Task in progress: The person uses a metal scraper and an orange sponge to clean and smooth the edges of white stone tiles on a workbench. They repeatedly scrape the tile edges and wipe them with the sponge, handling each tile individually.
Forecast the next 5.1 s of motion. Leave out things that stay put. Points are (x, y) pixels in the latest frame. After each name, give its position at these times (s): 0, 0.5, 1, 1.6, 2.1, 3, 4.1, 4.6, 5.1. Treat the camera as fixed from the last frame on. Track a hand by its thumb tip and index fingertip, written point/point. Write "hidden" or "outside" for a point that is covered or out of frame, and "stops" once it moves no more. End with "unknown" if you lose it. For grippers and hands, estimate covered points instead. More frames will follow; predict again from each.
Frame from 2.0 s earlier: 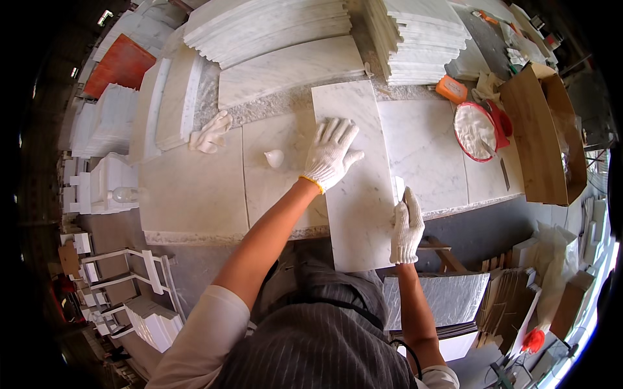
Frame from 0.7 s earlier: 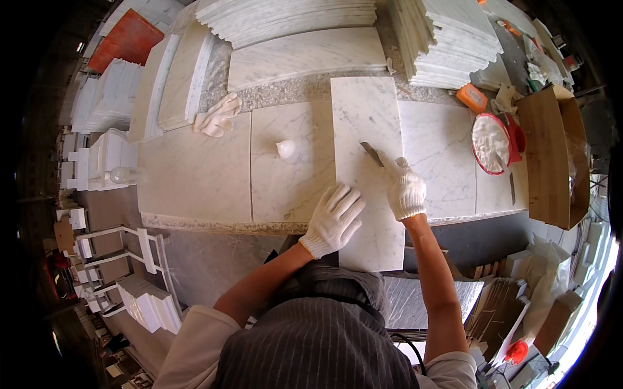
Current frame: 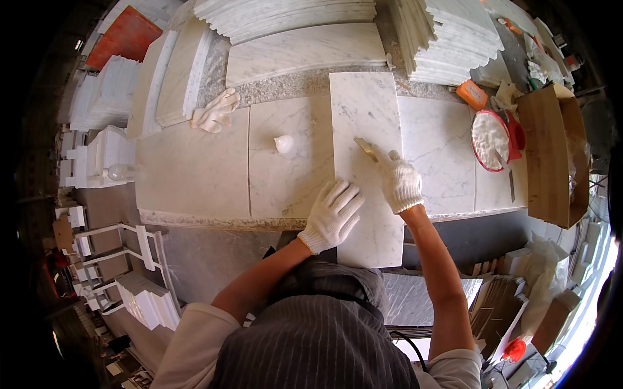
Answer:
flat metal scraper blade: (367, 149) (368, 147) (363, 162) (440, 201) (447, 261) (446, 251) (445, 212) (435, 212) (391, 197)
left hand: (357, 217)/(361, 199) (356, 217)/(360, 199) (357, 216)/(360, 198) (345, 114)/(329, 88) (379, 206)/(388, 180) (362, 108)/(355, 82) (399, 169)/(401, 137) (341, 122)/(327, 109) (343, 171)/(329, 166)
right hand: (384, 166)/(377, 146) (386, 160)/(370, 140) (388, 173)/(376, 156) (444, 216)/(443, 211) (446, 266)/(450, 261) (442, 263)/(438, 258) (443, 227)/(440, 223) (431, 225)/(428, 223) (404, 210)/(405, 205)

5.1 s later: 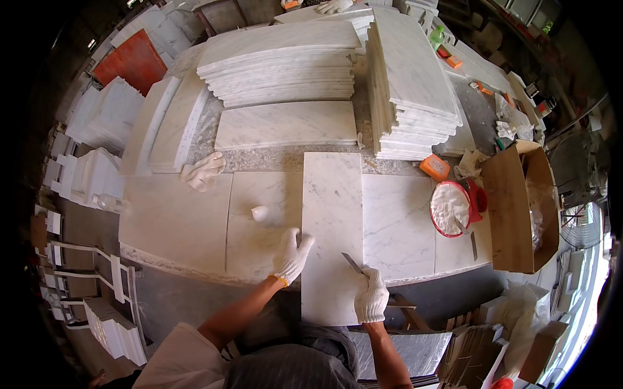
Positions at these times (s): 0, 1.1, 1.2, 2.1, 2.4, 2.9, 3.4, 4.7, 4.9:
white marble tile: (332, 238) (319, 239) (319, 239) (310, 231) (331, 236) (434, 226) (437, 233) (415, 234) (407, 237)
flat metal scraper blade: (353, 264) (348, 243) (347, 246) (341, 230) (357, 247) (445, 253) (446, 254) (426, 260) (455, 233)
left hand: (312, 239)/(300, 234) (302, 231)/(301, 235) (305, 231)/(301, 236) (287, 229)/(291, 232) (308, 267)/(306, 258) (410, 252)/(403, 245) (420, 256)/(415, 250) (397, 249)/(392, 244) (388, 248)/(382, 247)
right hand: (365, 275)/(366, 271) (353, 258)/(353, 255) (353, 256)/(355, 254) (348, 244)/(346, 243) (367, 255)/(364, 251) (448, 259)/(447, 258) (448, 261)/(447, 259) (430, 263)/(428, 261) (465, 242)/(462, 239)

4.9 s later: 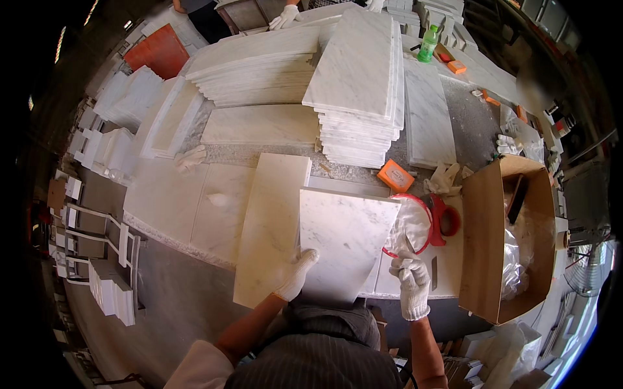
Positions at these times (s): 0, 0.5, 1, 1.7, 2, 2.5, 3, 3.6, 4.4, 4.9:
flat metal scraper blade: (392, 255) (418, 222) (412, 221) (374, 168) (336, 179) (327, 185) (327, 184) (327, 184) (329, 183) (373, 171)
right hand: (402, 267)/(400, 263) (429, 233)/(431, 224) (423, 231)/(424, 224) (400, 171)/(392, 165) (358, 178)/(355, 171) (349, 182)/(346, 176) (349, 183)/(346, 174) (349, 183)/(346, 173) (351, 181)/(348, 172) (392, 170)/(384, 166)

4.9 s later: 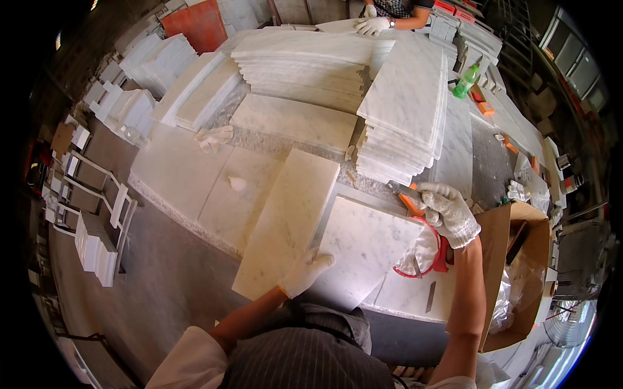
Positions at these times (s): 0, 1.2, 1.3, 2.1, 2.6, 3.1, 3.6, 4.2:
flat metal scraper blade: (406, 192) (370, 161) (373, 184) (378, 273) (381, 264) (384, 265) (382, 265) (377, 266)
small white glue bottle: (237, 183) (237, 183) (237, 183) (237, 183) (237, 183) (236, 187) (269, 168) (316, 172)
left hand: (333, 258)/(335, 255) (332, 265)/(334, 263) (334, 264)/(338, 261) (333, 261)/(337, 256) (300, 238)/(295, 230) (250, 190)/(239, 186) (278, 174)/(275, 163) (304, 174)/(317, 157)
right hand: (424, 194)/(416, 189) (384, 175)/(373, 168) (432, 185)/(421, 174) (380, 276)/(381, 271) (381, 268)/(383, 264) stops

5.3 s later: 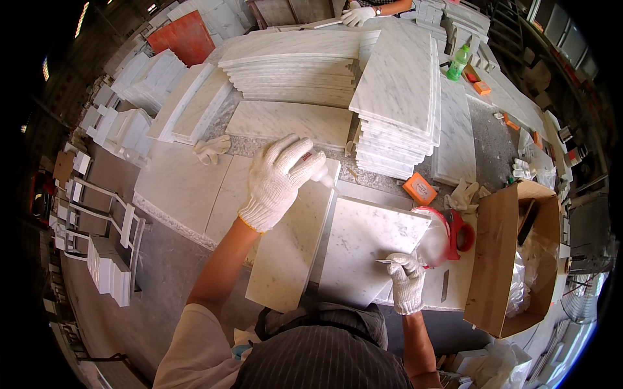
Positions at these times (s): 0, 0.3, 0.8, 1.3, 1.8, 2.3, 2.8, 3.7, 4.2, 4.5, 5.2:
white marble tile: (368, 251) (368, 251) (368, 251) (368, 250) (368, 249) (366, 247) (369, 244) (382, 244) (403, 251) (385, 259) (343, 265)
flat metal scraper blade: (386, 262) (386, 262) (385, 261) (386, 261) (387, 258) (390, 246) (398, 219) (416, 215) (472, 236) (442, 255) (371, 278)
small white glue bottle: (320, 174) (320, 174) (321, 174) (274, 164) (240, 205) stops
left hand: (305, 171)/(320, 156) (302, 170)/(320, 157) (304, 171)/(320, 159) (279, 169)/(275, 155) (250, 205)/(245, 202) (239, 225)/(224, 212) (345, 253)/(342, 251) (350, 249)/(351, 251) (379, 234)/(363, 241) (359, 245)/(342, 253) (311, 250)/(303, 256)
right hand: (387, 266)/(387, 261) (388, 265)/(388, 261) (387, 266)/(387, 261) (387, 265)/(387, 261) (388, 263)/(389, 259) (390, 253)/(388, 247) (397, 233)/(396, 228) (414, 233)/(413, 227) (456, 255)/(455, 246) (427, 274)/(426, 266) (375, 294)/(373, 287)

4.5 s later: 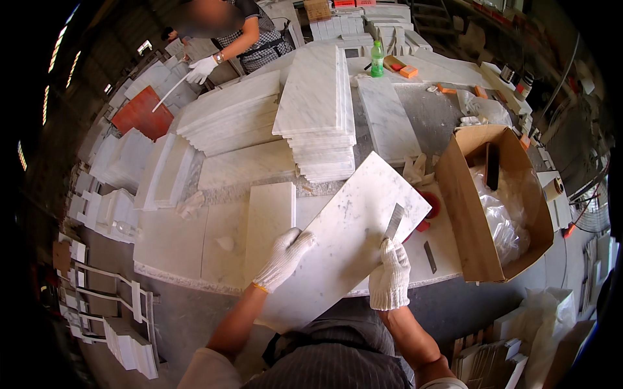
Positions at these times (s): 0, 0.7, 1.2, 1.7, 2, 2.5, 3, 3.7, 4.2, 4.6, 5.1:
white marble tile: (341, 243) (313, 263) (305, 278) (314, 280) (321, 278) (330, 268) (328, 269) (313, 252) (317, 257) (313, 269) (304, 276)
flat metal scraper blade: (394, 223) (343, 268) (397, 239) (402, 228) (402, 224) (393, 216) (393, 213) (406, 228) (385, 220) (407, 220) (386, 259)
left hand: (313, 236)/(303, 249) (282, 257)/(279, 266) (278, 269)/(267, 279) (285, 270)/(278, 277) (296, 264)/(287, 270) (314, 250)/(304, 260) (313, 250)/(307, 258) (314, 255)/(320, 279) (324, 259)/(332, 284) (326, 267)/(329, 284) (300, 251)/(310, 265)
right hand: (387, 244)/(384, 238) (352, 281)/(349, 276) (406, 255)/(405, 248) (415, 235)/(416, 228) (412, 231)/(413, 227) (405, 223)/(405, 218) (407, 223)/(408, 216) (414, 233)/(417, 229) (399, 226)/(401, 221) (420, 231)/(421, 225) (398, 248)/(391, 240)

